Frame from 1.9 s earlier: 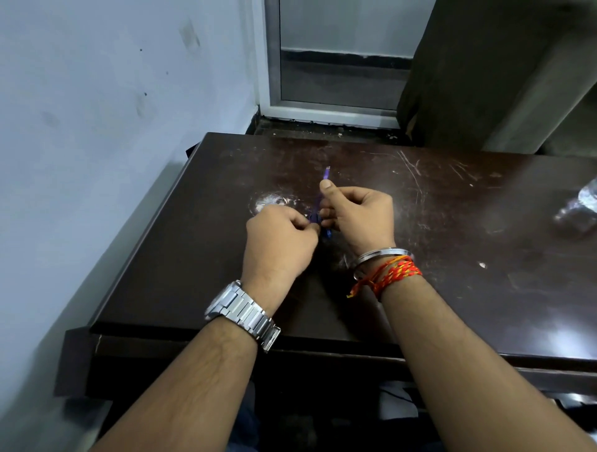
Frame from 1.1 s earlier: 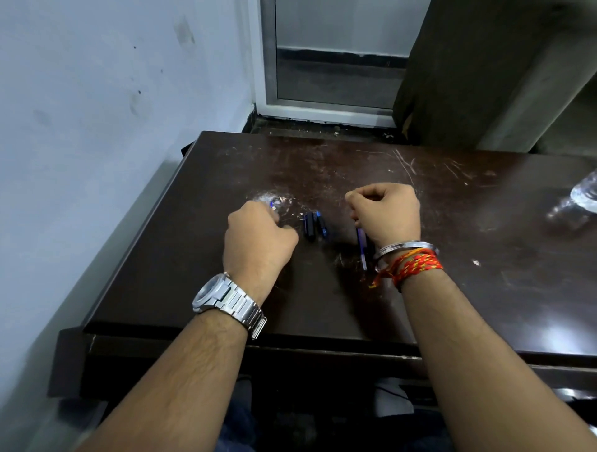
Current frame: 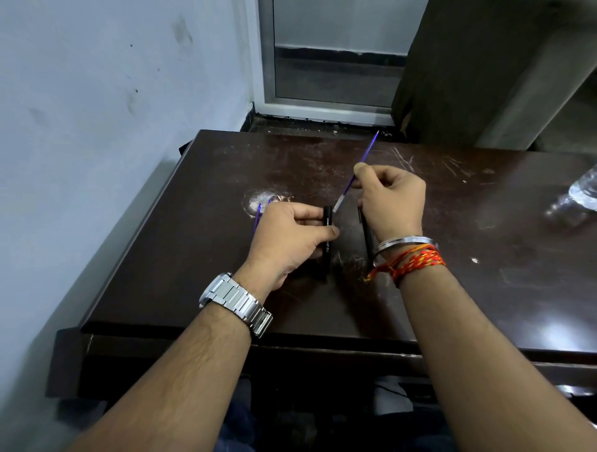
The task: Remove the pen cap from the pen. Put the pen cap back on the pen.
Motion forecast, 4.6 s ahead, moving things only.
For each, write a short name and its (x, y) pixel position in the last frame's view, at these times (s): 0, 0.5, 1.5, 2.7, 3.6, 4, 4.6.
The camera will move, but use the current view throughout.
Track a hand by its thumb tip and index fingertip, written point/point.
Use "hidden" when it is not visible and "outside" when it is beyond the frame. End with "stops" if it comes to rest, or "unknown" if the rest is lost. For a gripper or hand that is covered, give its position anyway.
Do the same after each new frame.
black pen barrel: (326, 240) (326, 231) (302, 217) (323, 229) (316, 215) (320, 217) (324, 216)
blue ink refill: (357, 171) (342, 166) (298, 170) (334, 194) hidden hidden hidden
black pen grip with blue tip: hidden hidden (316, 220) (345, 168) (324, 176) stops
left hand: (339, 233)/(338, 219) (339, 234)/(338, 220) (312, 203)/(307, 191) (332, 234)/(338, 218) (329, 212)/(333, 203) (335, 216)/(329, 203) (331, 212)/(333, 200)
right hand: (360, 163)/(353, 185) (341, 165)/(340, 183) (323, 217)/(325, 218) (342, 174)/(338, 175) (327, 175)/(328, 187) (327, 187)/(327, 179) (320, 184)/(325, 177)

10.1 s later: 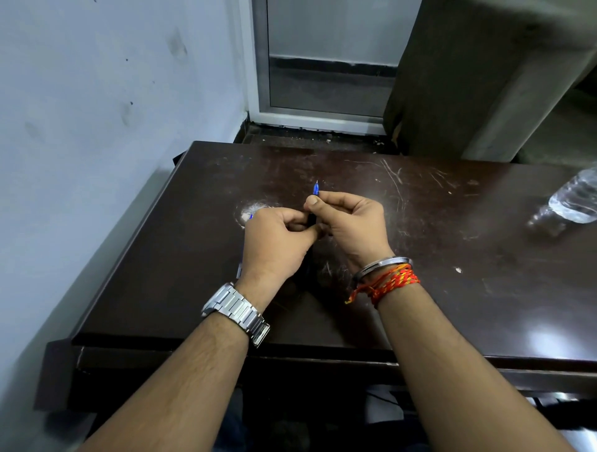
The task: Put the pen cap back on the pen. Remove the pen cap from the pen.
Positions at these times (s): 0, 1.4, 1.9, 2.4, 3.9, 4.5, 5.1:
black pen barrel: (311, 225) (294, 228) (317, 233) (318, 222) (321, 245) (342, 248) (344, 250)
black pen grip with blue tip: (314, 197) (299, 200) (328, 212) hidden hidden hidden hidden
black pen cap with blue clip: hidden (321, 208) (347, 184) (325, 195) (327, 196) (342, 218) (342, 222)
left hand: (323, 225)/(317, 226) (316, 215)/(308, 230) (329, 221)/(324, 245) (312, 222)/(320, 246) (325, 215)/(337, 237) (350, 242)/(342, 257) (348, 239)/(351, 244)
right hand: (310, 201)/(311, 199) (318, 209)/(321, 207) (352, 180)/(355, 173) (328, 192)/(325, 178) (323, 206)/(323, 215) (363, 225)/(361, 230) (357, 231)/(359, 239)

